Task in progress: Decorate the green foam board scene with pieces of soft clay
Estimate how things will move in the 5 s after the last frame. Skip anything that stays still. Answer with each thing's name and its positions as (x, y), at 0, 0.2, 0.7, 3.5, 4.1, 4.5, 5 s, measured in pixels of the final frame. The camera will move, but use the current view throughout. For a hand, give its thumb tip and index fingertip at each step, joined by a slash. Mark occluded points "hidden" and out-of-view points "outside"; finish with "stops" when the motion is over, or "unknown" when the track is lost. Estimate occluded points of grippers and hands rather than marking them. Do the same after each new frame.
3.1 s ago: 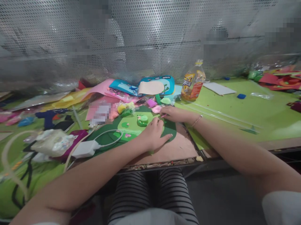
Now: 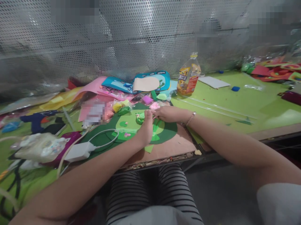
thin pink clay sculpting tool: (155, 116) (153, 117) (161, 115) (160, 112) (160, 116) stops
right hand: (158, 117)/(158, 121) (157, 118)/(157, 121) (165, 117)/(166, 119) (162, 112)/(164, 116) (165, 119)/(166, 122) stops

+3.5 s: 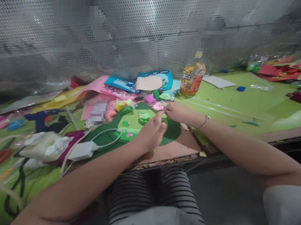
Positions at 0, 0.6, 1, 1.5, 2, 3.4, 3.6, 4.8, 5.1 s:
thin pink clay sculpting tool: (163, 111) (163, 115) (162, 117) (163, 116) (163, 116) (160, 121) (160, 122) (163, 122) (164, 121)
right hand: (166, 112)/(167, 116) (168, 119)/(169, 122) (167, 119)/(166, 123) (166, 118)/(167, 122) (165, 117)/(169, 120) (164, 121)/(164, 123) (164, 122)/(163, 124) (166, 119)/(156, 119) (167, 119)/(156, 120)

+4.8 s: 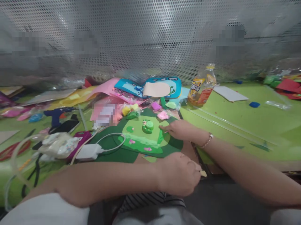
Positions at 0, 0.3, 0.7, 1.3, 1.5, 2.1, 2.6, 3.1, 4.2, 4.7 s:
thin pink clay sculpting tool: (166, 132) (167, 131) (168, 132) (172, 135) (171, 135) (170, 136) (169, 137) (175, 133) stops
left hand: (195, 182)/(192, 173) (191, 178)/(190, 176) (209, 183)/(192, 167) (204, 174)/(188, 144) (204, 173)/(189, 145) (203, 172)/(190, 148) (203, 170)/(190, 150) (202, 171)/(190, 146) (202, 170)/(190, 147) (203, 171)/(190, 148)
right hand: (170, 130)/(160, 128) (170, 129)/(159, 128) (171, 129)/(160, 130) (173, 131)/(160, 132) (171, 132)/(159, 132) (169, 133)/(158, 133) (170, 133)/(157, 134) (177, 131)/(163, 133) (172, 131)/(165, 133) (173, 132)/(165, 135)

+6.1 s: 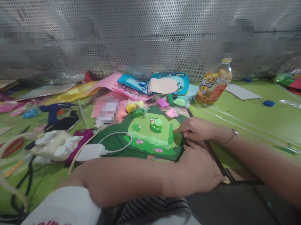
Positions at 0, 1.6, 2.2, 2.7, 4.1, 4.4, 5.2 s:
thin pink clay sculpting tool: (186, 134) (192, 130) (181, 131) (182, 134) (179, 128) (178, 130) (185, 134)
right hand: (186, 133)/(174, 135) (196, 129)/(183, 131) (184, 130)/(171, 127) (183, 132)/(169, 129) (181, 127)/(169, 123) (181, 129)/(169, 123) (186, 132)/(171, 132)

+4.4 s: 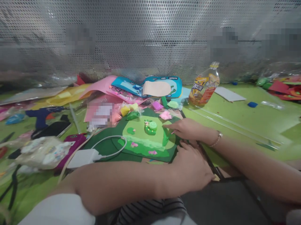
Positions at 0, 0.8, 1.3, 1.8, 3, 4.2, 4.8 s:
thin pink clay sculpting tool: (173, 132) (178, 136) (180, 136) (177, 135) (176, 135) (177, 129) (173, 135)
right hand: (176, 130)/(164, 126) (180, 133)/(166, 134) (179, 132)/(169, 135) (175, 134)/(170, 135) (177, 133)/(164, 133) (175, 129)/(162, 124) (174, 132)/(162, 131)

